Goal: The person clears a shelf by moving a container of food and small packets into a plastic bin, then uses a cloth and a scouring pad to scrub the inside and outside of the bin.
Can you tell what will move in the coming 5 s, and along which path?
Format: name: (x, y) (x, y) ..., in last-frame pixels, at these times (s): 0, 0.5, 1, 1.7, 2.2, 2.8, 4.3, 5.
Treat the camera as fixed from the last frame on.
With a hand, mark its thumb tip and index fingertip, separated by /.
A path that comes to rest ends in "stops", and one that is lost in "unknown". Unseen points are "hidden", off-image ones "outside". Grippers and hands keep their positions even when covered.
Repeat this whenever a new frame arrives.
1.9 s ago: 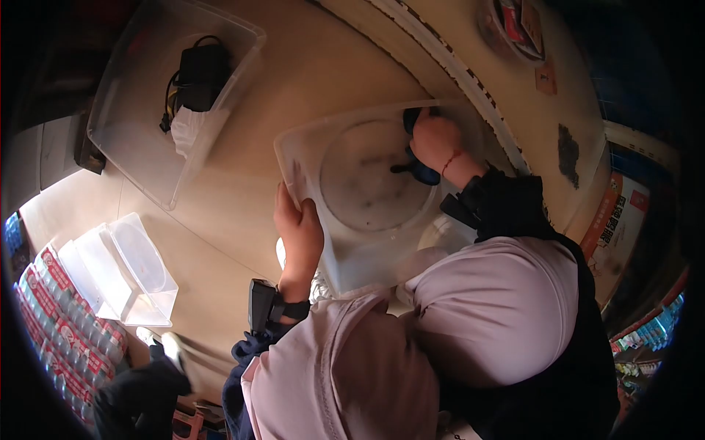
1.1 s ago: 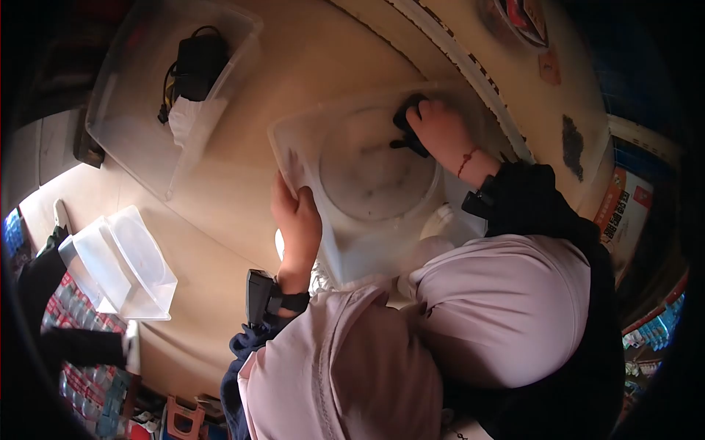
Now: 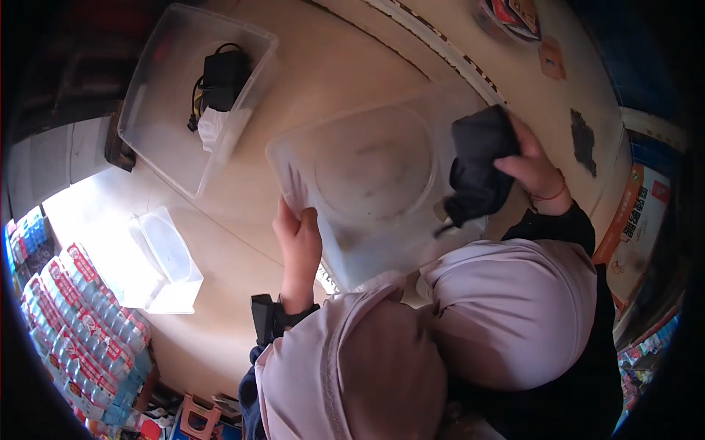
empty translucent plastic bin: (377, 181) (293, 178) (217, 206) (223, 158) (268, 152) (284, 89) (352, 143) (344, 139)
black cloth: (481, 163) (455, 134) (430, 112) (386, 78) (429, 77) (486, 81) (400, 75) (337, 83)
left hand: (310, 212)/(292, 171) (212, 244)/(162, 188) (135, 307)/(98, 297) (115, 276)/(103, 248) (106, 270)/(98, 240) (154, 249)/(174, 202) (294, 192)/(258, 157) (352, 212)/(267, 154)
right hand: (499, 162)/(477, 110) (439, 128)/(449, 81) (401, 86)/(401, 52) (375, 102)/(355, 69) (417, 111)/(412, 82) (457, 57)/(467, 40) (389, 97)/(375, 41) (349, 104)/(322, 96)

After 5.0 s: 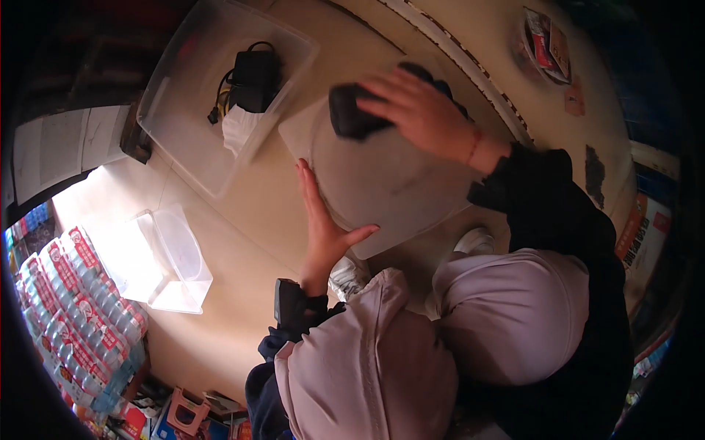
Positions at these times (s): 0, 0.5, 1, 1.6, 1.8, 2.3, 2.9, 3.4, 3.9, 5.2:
empty translucent plastic bin: (380, 159) (387, 156) (381, 150) (383, 145) (384, 143) (377, 146) (387, 145) (407, 162) (364, 189) (365, 182)
black cloth: (380, 104) (381, 203) (401, 119) (365, 193) (397, 208) (424, 109) (405, 223) (483, 172) (465, 227) (451, 194)
left hand: (381, 230)/(303, 167) (377, 226)/(294, 168) (335, 213)/(312, 181) (325, 211)/(329, 190) (315, 202)/(330, 182) (328, 209)/(305, 178) (322, 205)/(305, 178) (312, 199)/(297, 171) (406, 192)/(399, 146) (414, 179)/(403, 134)
right hand: (390, 126)/(364, 116) (390, 227)/(365, 226) (409, 138)/(388, 113) (363, 220)/(331, 218) (403, 237)/(376, 240) (441, 120)/(417, 101) (407, 254)/(387, 254) (500, 193)/(490, 171) (473, 234)/(464, 224) (461, 202)/(445, 195)

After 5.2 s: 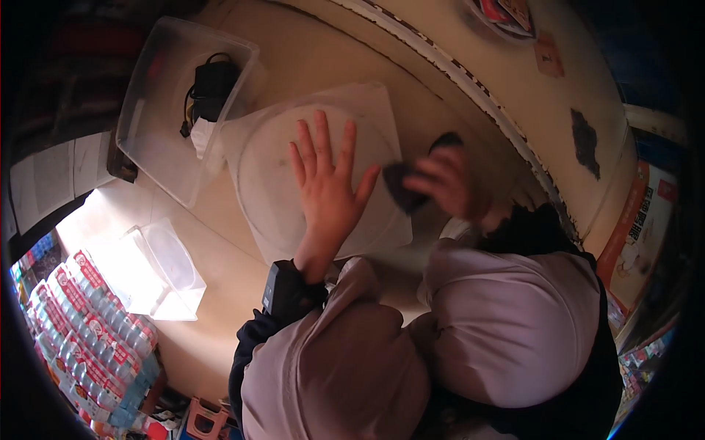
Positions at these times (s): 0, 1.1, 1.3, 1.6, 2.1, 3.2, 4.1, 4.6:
empty translucent plastic bin: (317, 176) (329, 168) (335, 158) (337, 154) (354, 145) (345, 152) (322, 169) (324, 152)
black cloth: (416, 178) (322, 86) (284, 137) (276, 103) (296, 178) (445, 116) (474, 100) (457, 92)
left hand: (371, 166)/(350, 122) (276, 225)/(265, 203) (297, 221)/(279, 195) (294, 220)/(281, 195) (309, 230)/(303, 210) (268, 196)/(286, 185) (261, 271)/(265, 262) (255, 233)/(249, 215)
right hand: (431, 186)/(408, 180) (330, 95)/(297, 87) (281, 174)/(256, 173) (266, 116)/(251, 117) (305, 240)/(294, 236) (457, 131)/(452, 94) (472, 122)/(467, 86) (456, 110)/(456, 69)

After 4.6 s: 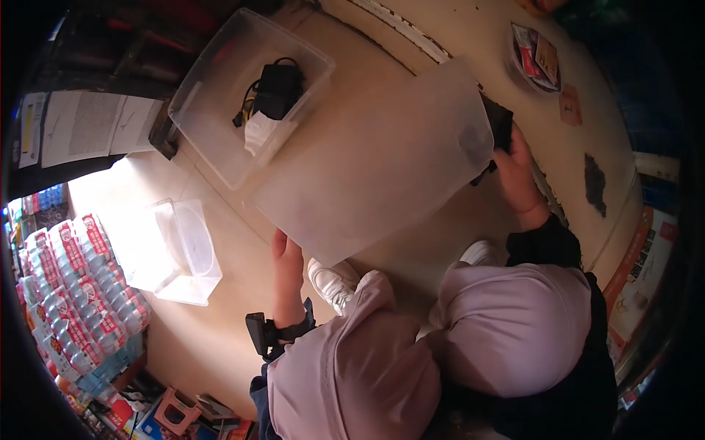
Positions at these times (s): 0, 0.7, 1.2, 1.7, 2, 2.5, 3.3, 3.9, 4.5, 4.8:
empty translucent plastic bin: (380, 163) (371, 165) (391, 148) (386, 140) (386, 135) (377, 131) (374, 130) (376, 180) (372, 205) (373, 197)
black cloth: (493, 130) (439, 73) (391, 195) (392, 166) (366, 211) (469, 114) (409, 116) (433, 100) (425, 123) (428, 104)
left hand: (300, 226)/(293, 210) (259, 201)/(286, 180) (262, 210)/(286, 188) (262, 196)/(261, 201) (294, 212)/(301, 209) (273, 207)/(293, 185) (288, 193)/(301, 178) (281, 216)/(288, 224) (339, 166)/(334, 164) (287, 240)/(280, 220)
right hand: (491, 144)/(494, 111) (466, 105)/(439, 67) (398, 223)/(370, 220) (392, 207)/(363, 189) (356, 257)/(346, 252) (486, 136)/(472, 106) (440, 148)/(428, 138) (455, 118)/(437, 93) (455, 161)/(419, 145) (456, 137)/(422, 120)

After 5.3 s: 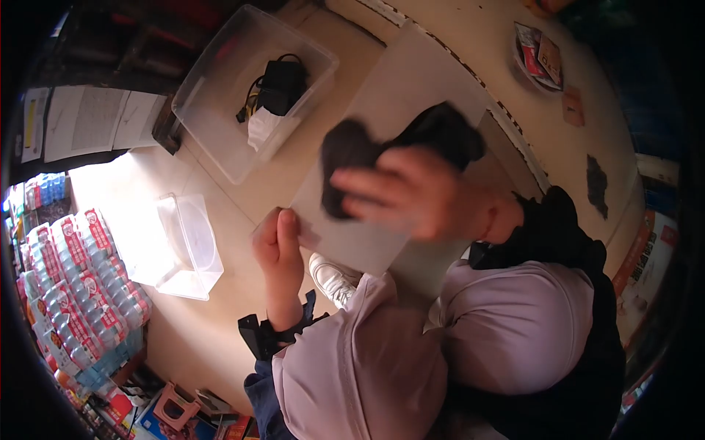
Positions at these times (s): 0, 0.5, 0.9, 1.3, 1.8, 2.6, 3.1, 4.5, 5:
empty translucent plastic bin: (386, 148) (385, 139) (389, 126) (384, 126) (384, 125) (382, 122) (384, 118) (395, 114) (390, 118)
black cloth: (391, 154) (430, 40) (369, 198) (403, 117) (428, 70) (438, 46) (449, 43) (571, 160) (576, 172)
dark gray scouring pad: (597, 185) (597, 185) (597, 185) (597, 185) (597, 185) (597, 185) (597, 185) (597, 185) (589, 151)
left hand: (285, 208)/(295, 232) (296, 194)/(312, 216) (291, 193)/(305, 215) (292, 191)/(310, 214) (293, 190)/(311, 215) (295, 193)/(313, 216) (294, 190)/(312, 214) (297, 190)/(314, 178) (303, 179)/(319, 155)
right hand: (383, 212)/(357, 203) (469, 77)/(421, 53) (374, 243)/(345, 242) (427, 158)/(394, 151) (448, 115)/(422, 106) (455, 85)/(433, 67) (456, 75)/(439, 62) (582, 182)/(581, 157) (601, 189)/(609, 169)

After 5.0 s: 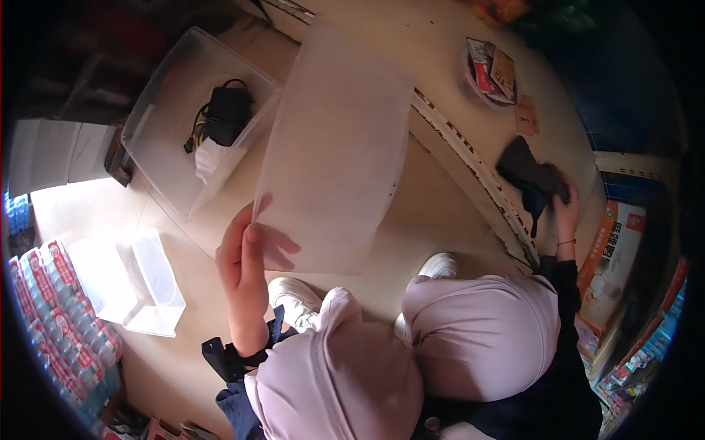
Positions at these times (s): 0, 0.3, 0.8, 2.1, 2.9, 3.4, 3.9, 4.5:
empty translucent plastic bin: (333, 154) (332, 149) (314, 158) (317, 160) (314, 162) (320, 159) (318, 160) (315, 162)
black cloth: (531, 178) (513, 166) (513, 166) (513, 166) (513, 166) (513, 166) (513, 166) hidden
dark gray scouring pad: (546, 159) (531, 131) (373, 130) (381, 101) (392, 151) (401, 143) (402, 148) (412, 101)
left hand: (248, 226)/(263, 197) (263, 223)/(258, 186) (271, 224)/(258, 179) (265, 219)/(258, 177) (265, 221)/(257, 178) (270, 225)/(263, 179) (267, 227)/(259, 180) (265, 220)/(257, 177)
right hand: (558, 192)/(566, 172) (532, 149)/(526, 110) (386, 157)/(362, 116) (385, 113)/(375, 106) (403, 166)/(385, 160) (411, 163)/(392, 159) (410, 174)/(389, 167) (414, 134)/(397, 124)

